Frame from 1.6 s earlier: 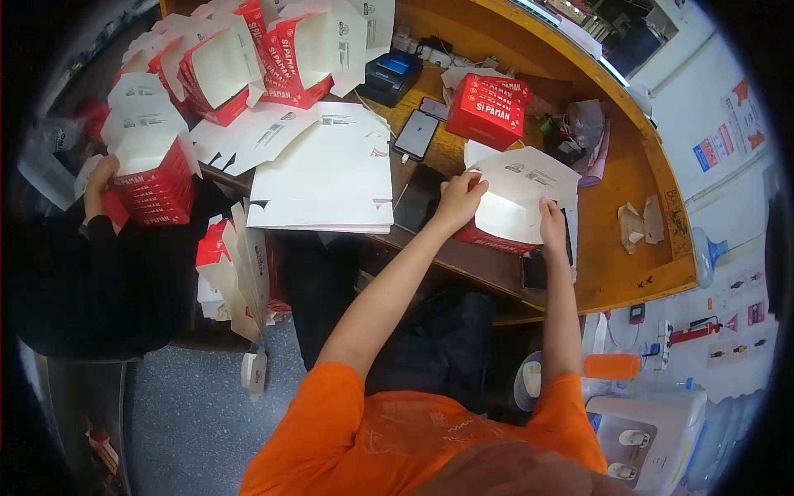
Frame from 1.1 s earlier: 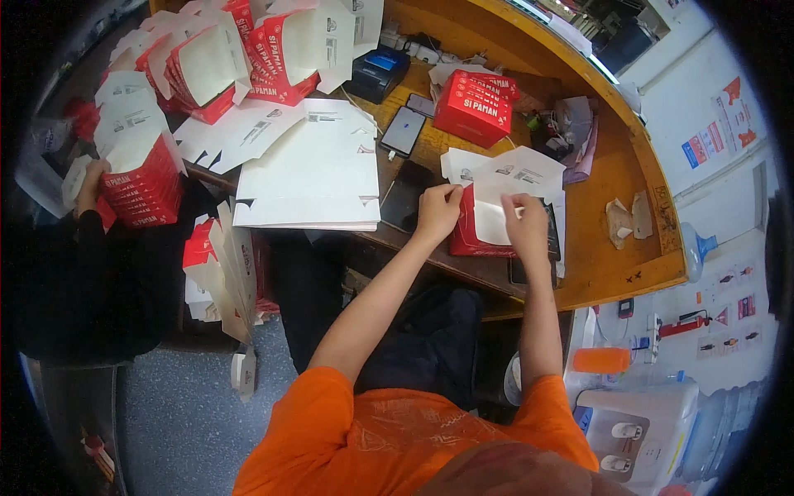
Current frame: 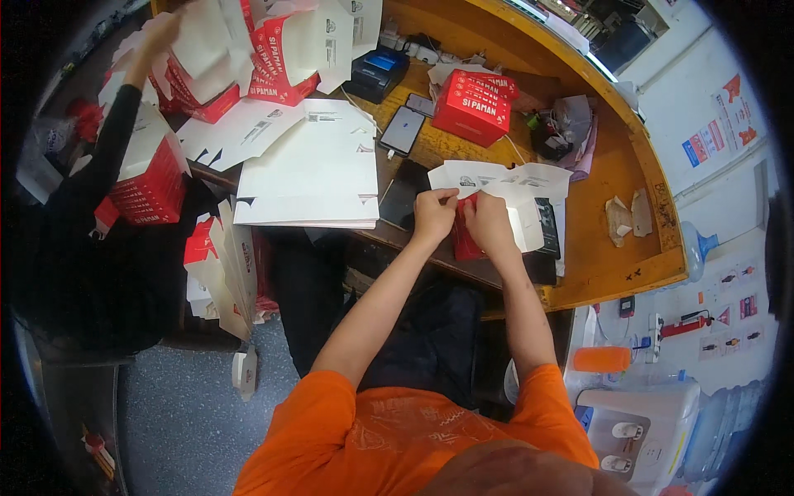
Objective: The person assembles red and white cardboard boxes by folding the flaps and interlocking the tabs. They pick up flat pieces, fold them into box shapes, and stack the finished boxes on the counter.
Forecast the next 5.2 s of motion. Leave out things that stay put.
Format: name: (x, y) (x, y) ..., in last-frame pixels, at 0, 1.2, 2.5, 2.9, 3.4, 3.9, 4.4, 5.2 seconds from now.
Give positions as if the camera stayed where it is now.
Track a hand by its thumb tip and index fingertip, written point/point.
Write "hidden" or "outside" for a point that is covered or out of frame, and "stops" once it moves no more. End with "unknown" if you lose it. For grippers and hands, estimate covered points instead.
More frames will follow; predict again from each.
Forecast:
red and white cardboard box: (506, 213) (486, 190) (476, 216) (483, 202) (482, 185) stops
red and white cardboard box: (310, 164) (310, 164) (310, 164) (310, 164) (324, 161) (306, 119) (348, 317) (354, 315)
left hand: (453, 197)/(454, 190) (476, 168)/(463, 167) (471, 201)/(459, 177) (415, 212)/(424, 170) (293, 220)/(311, 190) (274, 166)/(275, 158) (404, 327)/(401, 343) (408, 321)/(417, 319)
right hand: (468, 199)/(472, 207) (446, 209)/(442, 196) (498, 196)/(500, 185) (513, 234)/(526, 213) (515, 242)/(523, 234) (397, 323)/(396, 315) (413, 346)/(417, 318) (414, 318)/(419, 321)

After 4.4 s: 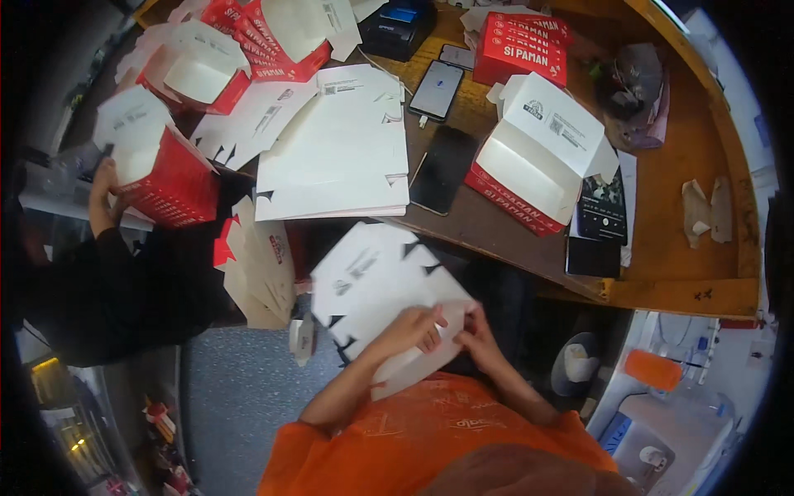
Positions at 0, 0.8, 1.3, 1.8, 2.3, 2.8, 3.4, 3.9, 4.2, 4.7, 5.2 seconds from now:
red and white cardboard box: (385, 304) (392, 301) (396, 282) (416, 283) (441, 272) (439, 292) (418, 272) (445, 294) (437, 297) (448, 290) (426, 310)
left hand: (443, 316)/(442, 330) (451, 306)/(462, 303) (404, 307)/(404, 301) (429, 288)/(423, 273) (459, 300)/(448, 265) (437, 328)/(445, 293) (395, 287)/(371, 265) (444, 300)/(432, 312) (432, 302)/(424, 314) (414, 277)/(404, 272) (387, 316)/(384, 307)
right hand: (455, 334)/(463, 301) (457, 304)/(463, 307) (461, 267)/(456, 263) (445, 294)/(447, 287) (462, 272)/(458, 267) (451, 277)/(450, 274) (464, 273)/(464, 270) (470, 291)/(459, 289) (447, 298)/(447, 286) (476, 303)/(461, 288) (459, 335)/(450, 321)

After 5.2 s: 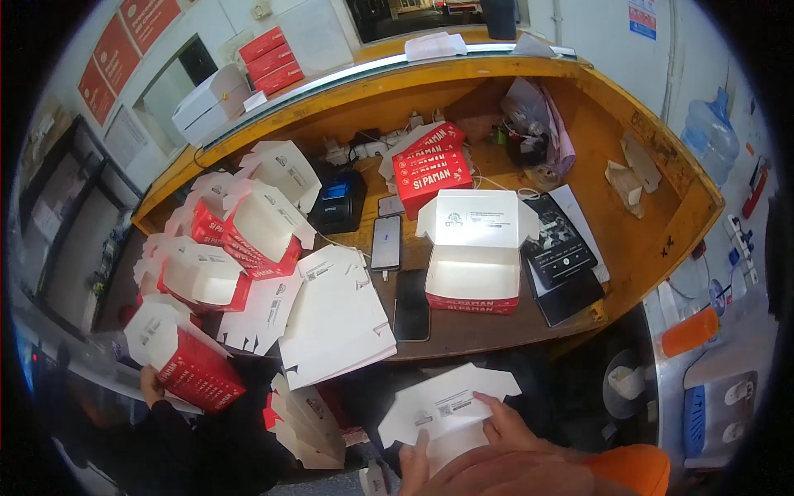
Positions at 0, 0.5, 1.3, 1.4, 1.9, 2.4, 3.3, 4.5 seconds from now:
red and white cardboard box: (474, 252) (474, 252) (474, 252) (481, 296) (451, 277) (449, 272) (454, 279) (454, 279)
red and white cardboard box: (471, 309) (471, 309) (471, 309) (478, 310) (446, 287) (444, 280) (451, 287) (451, 287)
red and white cardboard box: (449, 415) (432, 434) (475, 257) (472, 249) (478, 240) (477, 235) stops
red and white cardboard box: (335, 316) (335, 316) (335, 316) (335, 316) (335, 316) (335, 316) (332, 315) (275, 285)
left hand: (424, 434)/(422, 428) (401, 425)/(400, 413) (462, 336)/(425, 310) (474, 322)/(428, 295) (509, 292)/(501, 288) (505, 290)/(510, 261) (348, 351)/(343, 335) (262, 319)/(265, 316)
right hand: (486, 423)/(473, 415) (474, 452)/(461, 397) (521, 295)/(515, 237) (511, 295)/(511, 239) (516, 296)/(517, 275) (514, 293)/(509, 281) (493, 299)/(514, 262) (436, 409)/(429, 393)

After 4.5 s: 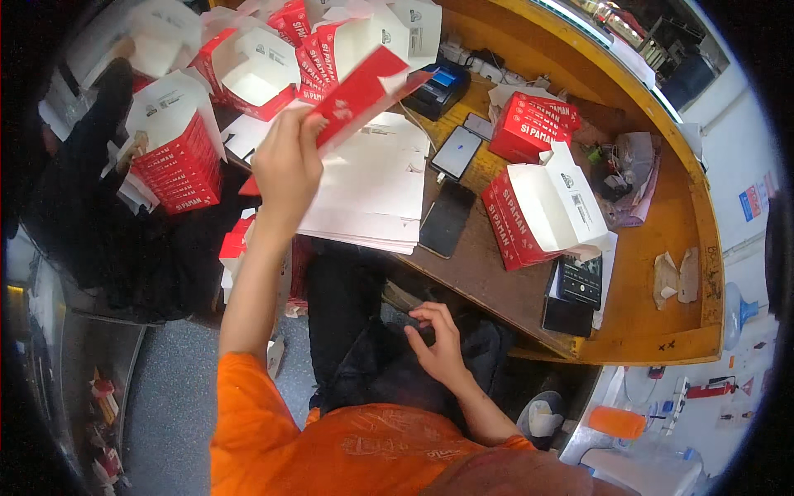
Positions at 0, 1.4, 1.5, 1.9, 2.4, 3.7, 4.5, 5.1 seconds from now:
red and white cardboard box: (341, 109) (382, 323) (379, 325) (385, 319) (386, 319) (398, 315) (417, 323) (405, 314)
left hand: (321, 129)/(325, 129) (412, 330)/(421, 328) (413, 331)/(422, 329) (410, 333)/(420, 329) (416, 334)/(425, 328) (411, 320)/(406, 306) (419, 363)/(429, 333) (394, 324)/(374, 305)
right hand: (408, 332)/(413, 313) (441, 352)/(446, 345) (436, 350)/(438, 345) (425, 344)/(429, 342) (425, 343)/(427, 338) (414, 333)/(415, 329) (442, 311)/(436, 312) (452, 320)/(451, 315)

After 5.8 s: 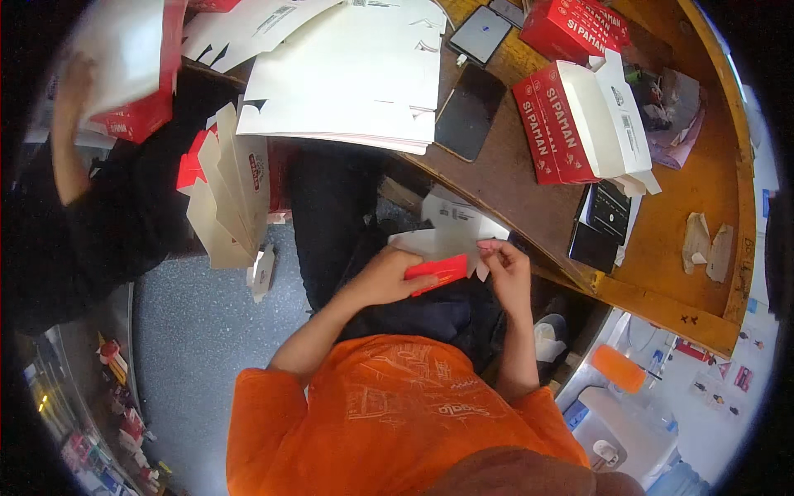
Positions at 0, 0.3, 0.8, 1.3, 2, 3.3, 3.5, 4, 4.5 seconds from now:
red and white cardboard box: (447, 248) (434, 257) (431, 246) (418, 244) (394, 272) (582, 103) (576, 98) (576, 95) (572, 93)
red and white cardboard box: (347, 72) (347, 72) (347, 72) (347, 72) (347, 72) (347, 72) (347, 72) (347, 72) (359, 57)
left hand: (432, 275)/(421, 269) (433, 267)/(416, 275) (439, 262)/(434, 263) (400, 233)/(402, 224) (385, 276)/(387, 249) (574, 153)/(577, 133) (568, 145)/(570, 130) (563, 163)/(608, 150) (343, 146)/(377, 79)
right hand: (485, 251)/(479, 244) (448, 271)/(446, 257) (448, 262)/(444, 249) (457, 277)/(444, 251) (436, 283)/(433, 252) (570, 154)/(630, 147) (566, 168)/(581, 164) (569, 174)/(577, 163) (562, 181)/(589, 170)

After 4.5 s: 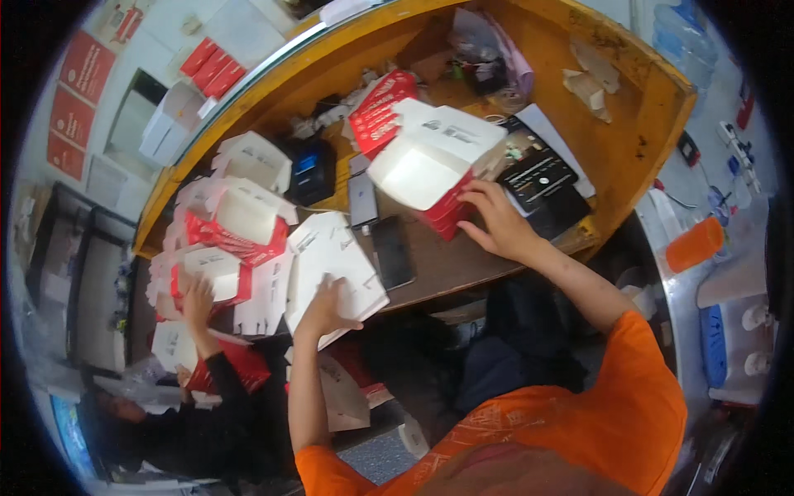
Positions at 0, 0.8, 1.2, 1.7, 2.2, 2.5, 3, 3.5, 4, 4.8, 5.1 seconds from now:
red and white cardboard box: (333, 273) (406, 358) (429, 358) (422, 356) (427, 344) (419, 341) (441, 342) (467, 334) (461, 345) (445, 337) (468, 336)
left hand: (361, 326)/(346, 279) (455, 384)/(468, 377) (463, 337)/(472, 338) (464, 338)/(464, 330) (451, 388)/(456, 360) (432, 338)/(432, 341) (451, 336)/(442, 324) (490, 347)/(468, 324) (476, 371)/(467, 342) (428, 373)/(406, 357) (485, 370)/(477, 370)
right hand: (466, 226)/(466, 200) (465, 378)/(453, 357) (493, 348)/(484, 336) (478, 342)/(480, 336) (469, 298)/(467, 308) (453, 329)/(453, 325) (464, 337)/(463, 332) (467, 315)/(469, 320) (463, 326)/(465, 324) (484, 325)/(484, 320) (497, 322)/(496, 316)

